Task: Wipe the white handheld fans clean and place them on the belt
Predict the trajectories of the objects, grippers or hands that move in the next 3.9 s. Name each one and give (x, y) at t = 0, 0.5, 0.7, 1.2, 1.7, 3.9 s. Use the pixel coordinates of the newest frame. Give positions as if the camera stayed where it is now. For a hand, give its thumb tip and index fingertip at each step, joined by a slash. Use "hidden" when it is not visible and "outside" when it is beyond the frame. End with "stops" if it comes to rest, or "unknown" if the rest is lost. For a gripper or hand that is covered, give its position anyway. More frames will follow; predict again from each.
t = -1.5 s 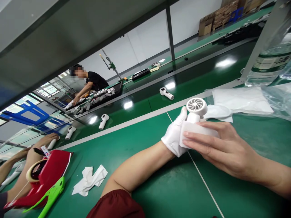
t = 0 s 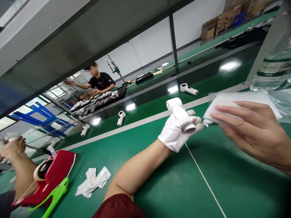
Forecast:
white cleaning sponge: (222, 111) (224, 111) (229, 107) (218, 106) (224, 108) (230, 105)
white handheld fan: (181, 114) (189, 118) (200, 111) (227, 115) (228, 128) (246, 74)
white handheld fan: (121, 118) (121, 118) (121, 118) (121, 118) (121, 118) (161, 100)
left hand: (200, 117)/(189, 112) (187, 106)/(205, 124) (218, 126)/(207, 121) (218, 127)/(206, 120) (198, 127)/(200, 122) (166, 96)/(165, 99)
right hand: (221, 128)/(214, 116) (224, 123)/(219, 109) (227, 122)/(213, 114) (223, 122)/(217, 106) (219, 128)/(211, 116) (230, 117)/(221, 102)

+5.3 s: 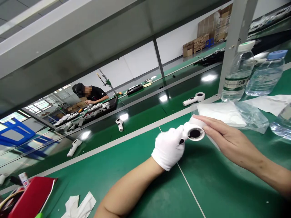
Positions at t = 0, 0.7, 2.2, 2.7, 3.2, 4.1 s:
white cleaning sponge: (203, 126) (194, 126) (187, 144) (190, 142) (187, 146) (189, 145)
white handheld fan: (189, 134) (187, 137) hidden (171, 130) (172, 128) (174, 128)
left hand: (181, 138)/(183, 133) (177, 133)/(175, 136) unknown
right hand: (203, 128)/(193, 119) (199, 134)/(187, 124) (194, 156)/(179, 150) (197, 153)/(182, 149) (192, 161)/(177, 156) (195, 159)/(179, 156)

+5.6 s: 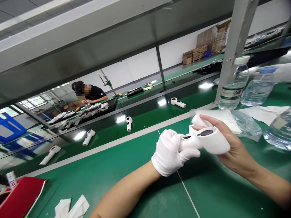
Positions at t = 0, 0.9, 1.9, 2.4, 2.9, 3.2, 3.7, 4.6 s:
white cleaning sponge: (201, 122) (204, 126) (204, 128) (201, 128) (197, 129) (197, 128) (193, 133) (188, 139)
white handheld fan: (204, 140) (168, 114) (182, 108) stops
white handheld fan: (129, 124) (129, 124) (167, 124) (183, 135) (187, 141) (186, 140) (181, 138) (178, 138)
left hand: (204, 158)/(185, 144) (164, 118)/(163, 115) (173, 124)/(174, 122) (200, 150)/(194, 149) (199, 156)/(193, 146) (198, 156)/(191, 145) (173, 135)/(172, 140) (173, 122)/(186, 133)
right hand: (205, 143)/(196, 128) (204, 134)/(193, 127) (202, 132)/(197, 118) (199, 144)/(188, 133) (199, 142)/(189, 128) (200, 140)/(190, 128) (195, 147)/(183, 137) (192, 153)/(180, 143)

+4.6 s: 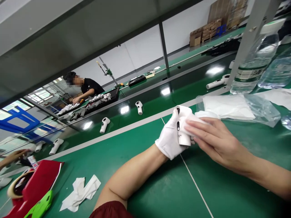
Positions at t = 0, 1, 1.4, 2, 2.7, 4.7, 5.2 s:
white cleaning sponge: (195, 125) (191, 133) (193, 136) (192, 133) (207, 114) hidden (204, 116)
white handheld fan: (183, 125) (178, 118) (186, 119) (179, 116) (174, 115) hidden (150, 105)
left hand: (178, 109)/(193, 119) (179, 118)/(186, 119) (183, 118)/(187, 125) (180, 114)/(186, 120) (169, 108)/(184, 111) unknown
right hand: (198, 139)/(186, 129) (198, 146)/(184, 140) (195, 149)/(182, 143) (196, 145)/(182, 141) (208, 127)/(199, 119) unknown

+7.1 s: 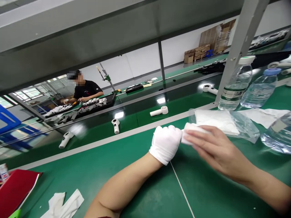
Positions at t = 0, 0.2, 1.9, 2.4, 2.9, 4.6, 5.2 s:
white cleaning sponge: (195, 133) (194, 128) (190, 136) (187, 146) (193, 141) (199, 133) (204, 136)
white handheld fan: (183, 136) (187, 138) hidden (178, 132) hidden (151, 114) (163, 111)
white handheld fan: (66, 139) (66, 139) (66, 139) (66, 139) (66, 139) (66, 139) (120, 116)
right hand: (197, 144)/(186, 134) (200, 137)/(190, 127) (192, 152)/(182, 143) (190, 157)/(178, 151) (194, 153)/(181, 147) (199, 141)/(192, 129) (205, 125)/(194, 123)

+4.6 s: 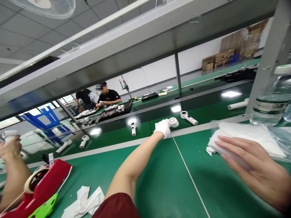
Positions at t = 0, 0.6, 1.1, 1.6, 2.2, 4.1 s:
white cleaning sponge: (226, 148) (232, 153) (235, 151) (230, 137) (226, 140) (210, 161)
white handheld fan: (170, 124) (183, 121) stops
white handheld fan: (134, 128) (139, 125) (172, 127) (212, 152) (221, 160) (192, 140)
left hand: (171, 129)/(170, 125) (147, 122)/(144, 122) (175, 127)/(176, 126) (232, 175)/(220, 164) (239, 187)/(228, 173) (182, 132)/(200, 145)
right hand: (227, 158)/(217, 143) (234, 141)/(219, 137) (233, 141)/(226, 132) (233, 155)/(222, 139) (237, 152)/(221, 139) (216, 176)/(201, 166)

